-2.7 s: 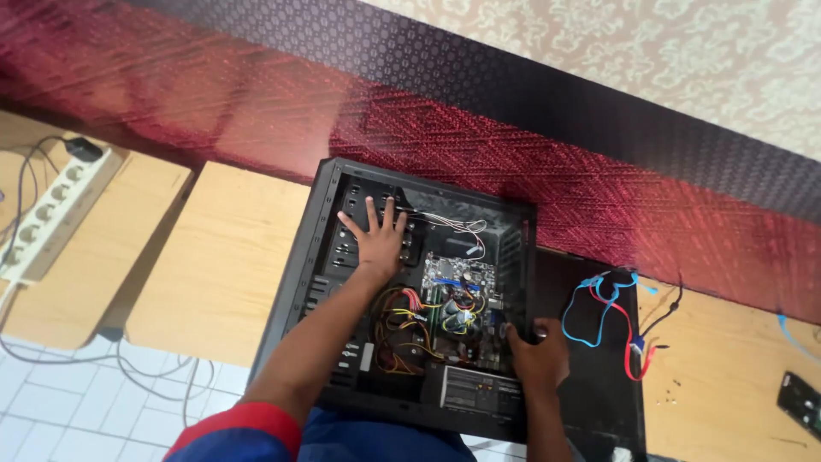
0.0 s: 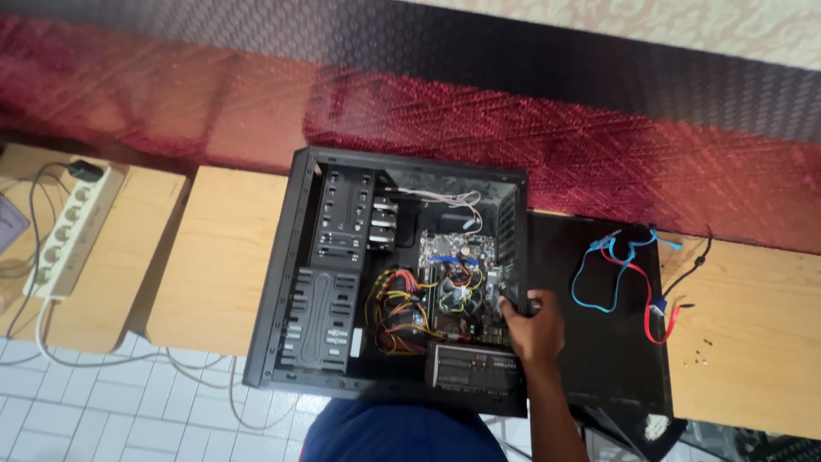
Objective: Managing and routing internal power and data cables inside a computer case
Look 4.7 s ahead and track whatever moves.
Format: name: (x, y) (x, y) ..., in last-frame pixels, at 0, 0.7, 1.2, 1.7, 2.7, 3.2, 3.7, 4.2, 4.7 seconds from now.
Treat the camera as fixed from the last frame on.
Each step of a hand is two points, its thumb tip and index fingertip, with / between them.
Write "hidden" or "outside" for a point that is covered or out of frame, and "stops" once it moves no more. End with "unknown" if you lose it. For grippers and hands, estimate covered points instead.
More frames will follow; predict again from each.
screwdriver with dark green handle: (520, 304) (519, 300) (522, 303) (544, 299) (560, 310) stops
right hand: (503, 300)/(530, 296) (503, 298)/(530, 294) (505, 295)/(529, 291) (539, 313)/(541, 293) (492, 262)/(493, 254) (409, 328)/(404, 314) (430, 277)/(424, 265) (479, 234)/(481, 233) (438, 282)/(417, 269)

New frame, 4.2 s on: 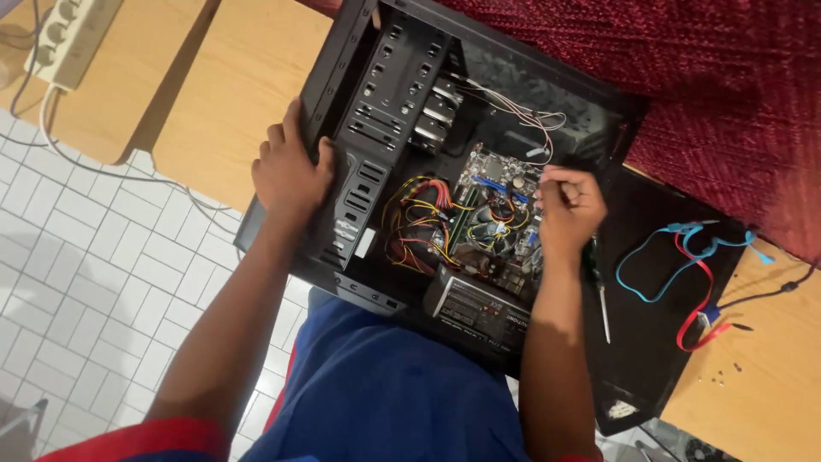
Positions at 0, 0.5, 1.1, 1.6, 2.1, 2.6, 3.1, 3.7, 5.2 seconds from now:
yellow and black power cable: (417, 204) (417, 204) (417, 204) (417, 204) (417, 204) (417, 204) (417, 204) (417, 204) (408, 183)
bundle of multicolored power cables: (413, 241) (413, 241) (414, 242) (410, 244) (439, 253) (440, 253) (421, 260) (436, 266) (396, 251)
orange, yellow and black drive power lead: hidden hidden (468, 183) (461, 179) (505, 230) (477, 199) (479, 151) (571, 145) (485, 142)
left hand: (327, 144)/(294, 103) (323, 137)/(293, 101) (324, 137)/(294, 101) (338, 153)/(315, 119) (443, 219)/(455, 187) (435, 274)/(437, 257) (416, 277)/(422, 260) (433, 288)/(428, 267) (388, 245)/(384, 243)
right hand: (543, 178)/(547, 176) (470, 215)/(451, 193) (493, 189)/(466, 176) (484, 190)/(454, 178) (541, 244)/(524, 226) (503, 205)/(492, 197) (495, 144)/(488, 143) (534, 169)/(538, 164) (437, 191)/(431, 180)

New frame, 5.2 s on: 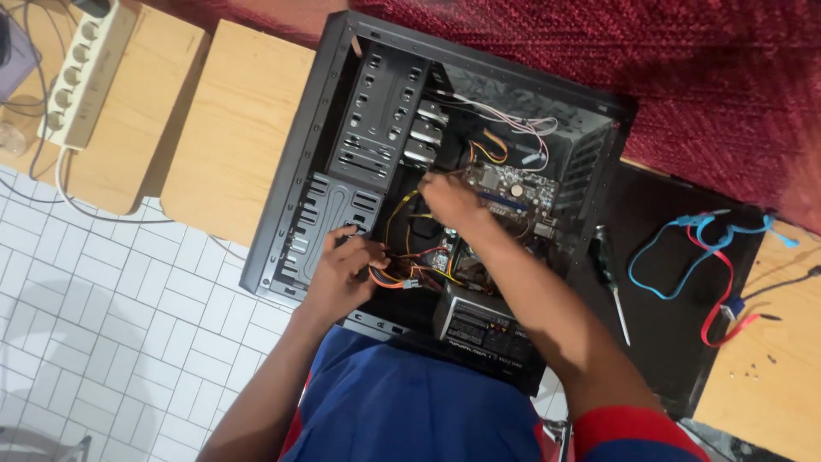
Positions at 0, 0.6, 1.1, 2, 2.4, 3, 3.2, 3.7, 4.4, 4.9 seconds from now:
yellow and black power cable: (404, 203) (410, 180) (394, 193) (434, 222) (428, 252) (385, 244) (381, 246) (378, 241) (380, 243) (373, 237)
bundle of multicolored power cables: (395, 275) (414, 278) (413, 278) (417, 278) (428, 283) (423, 266) (421, 265) (406, 251) (424, 269) (411, 265)
left hand: (387, 268)/(383, 267) (403, 252)/(386, 232) (384, 227)/(379, 201) (426, 228)/(436, 220) (426, 261)/(436, 256) (377, 249)/(387, 249) (377, 246)/(386, 246) (370, 238)/(380, 237) (375, 241)/(382, 238) (369, 236)/(378, 235)
right hand: (437, 204)/(429, 194) (388, 219)/(383, 231) (423, 209)/(424, 228) (423, 275)/(410, 264) (533, 251)/(521, 235) (485, 291)/(485, 278) (490, 290)/(480, 287) (465, 263)/(462, 248) (390, 289)/(399, 294) (439, 254)/(432, 258)

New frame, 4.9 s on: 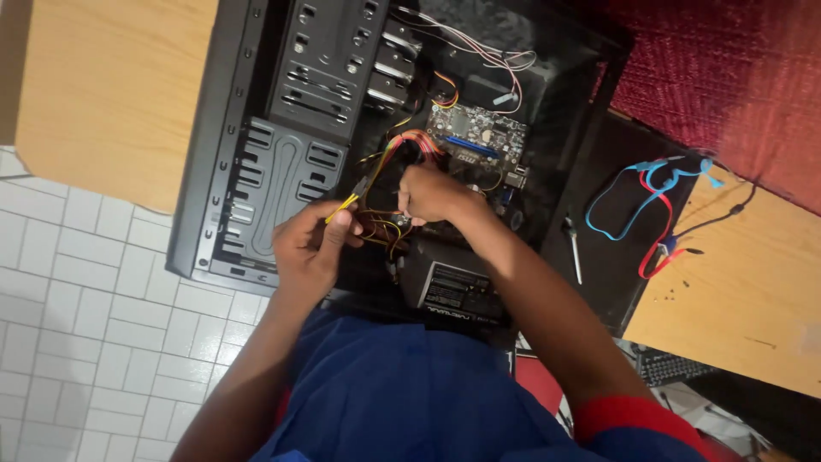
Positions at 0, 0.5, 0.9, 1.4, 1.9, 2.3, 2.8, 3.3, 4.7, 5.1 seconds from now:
yellow and black power cable: (344, 207) (346, 202) (346, 210) (349, 209) (342, 214) (346, 218) (356, 219) (397, 216) (445, 207) (408, 196)
bundle of multicolored power cables: (384, 231) (366, 227) (375, 226) (369, 230) (375, 220) (369, 228) (386, 244) stops
left hand: (345, 211)/(355, 209) (344, 209)/(354, 206) (346, 212)/(356, 210) (348, 216)/(357, 211) (341, 216)/(352, 211) (347, 223)/(356, 217) (358, 224)/(367, 219) (391, 229)/(402, 215) (453, 221)/(457, 206) (466, 235)/(468, 226)
right hand: (410, 214)/(402, 218) (357, 251)/(364, 244) (330, 250)/(335, 236) (358, 252)/(372, 244) (336, 249)/(352, 253) (353, 253)/(377, 259) (438, 237)/(428, 236) (539, 205)/(512, 186) (441, 284)/(446, 255) (439, 330)/(450, 288)

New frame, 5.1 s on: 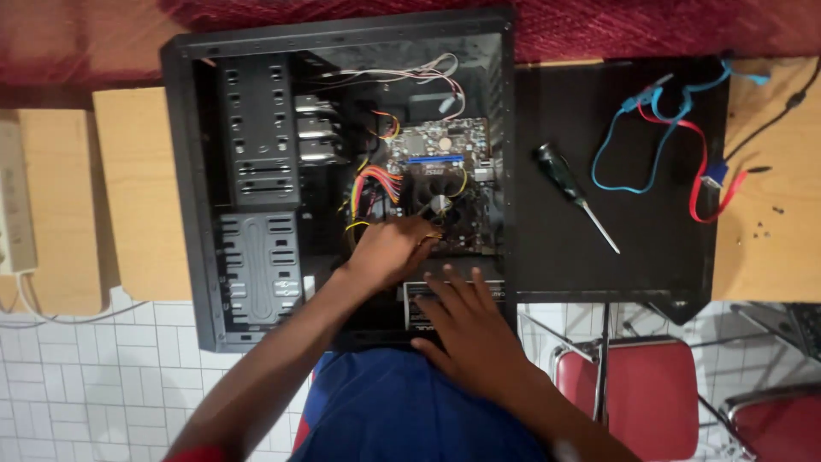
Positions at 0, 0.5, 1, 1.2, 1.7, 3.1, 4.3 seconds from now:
yellow and black power cable: (363, 226) (368, 216) (375, 221) (374, 218) (393, 223) (357, 217) (372, 224)
left hand: (432, 243)/(434, 233) (433, 243)/(429, 241) (444, 250)/(441, 243) (435, 250)/(432, 253) (474, 227)/(468, 230) (456, 204)/(453, 203) (457, 235)/(453, 239)
right hand: (414, 343)/(418, 300) (483, 338)/(470, 335) (485, 324)/(473, 331) (485, 323)/(474, 329) (491, 323)/(479, 330) (425, 270)/(446, 274) (415, 259)/(447, 272)

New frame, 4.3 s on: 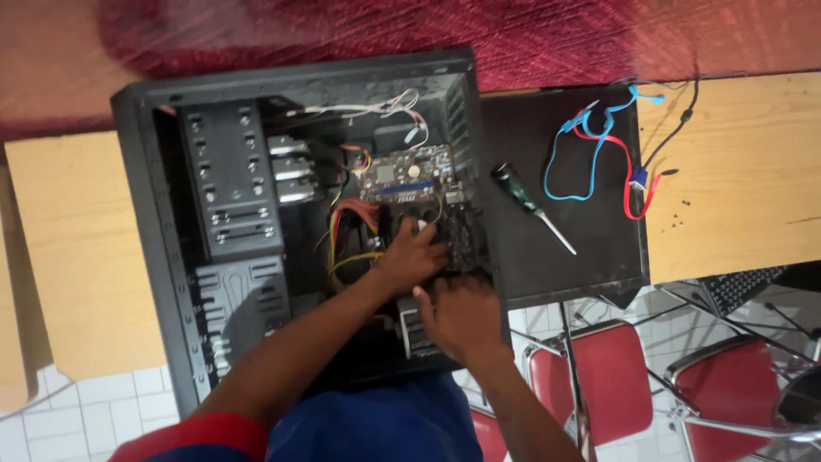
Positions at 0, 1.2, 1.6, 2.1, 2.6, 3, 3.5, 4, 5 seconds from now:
yellow and black power cable: (357, 258) (359, 256) (359, 258) (362, 259) (358, 260) (360, 261) (415, 271) (386, 249) (378, 259)
left hand: (442, 258)/(439, 262) (447, 261)/(442, 256) (444, 264)/(449, 260) (448, 261)/(450, 257) (443, 269)/(446, 262) (443, 271)/(450, 267) (382, 246)/(411, 242) (254, 234)/(249, 226) (251, 236)/(246, 227)
right hand: (415, 288)/(442, 295) (447, 354)/(438, 339) (448, 355)/(439, 341) (448, 356)/(439, 342) (445, 358)/(438, 346) (443, 360)/(439, 350) (450, 356)/(445, 347) (442, 253)/(449, 249) (415, 269)/(445, 259)

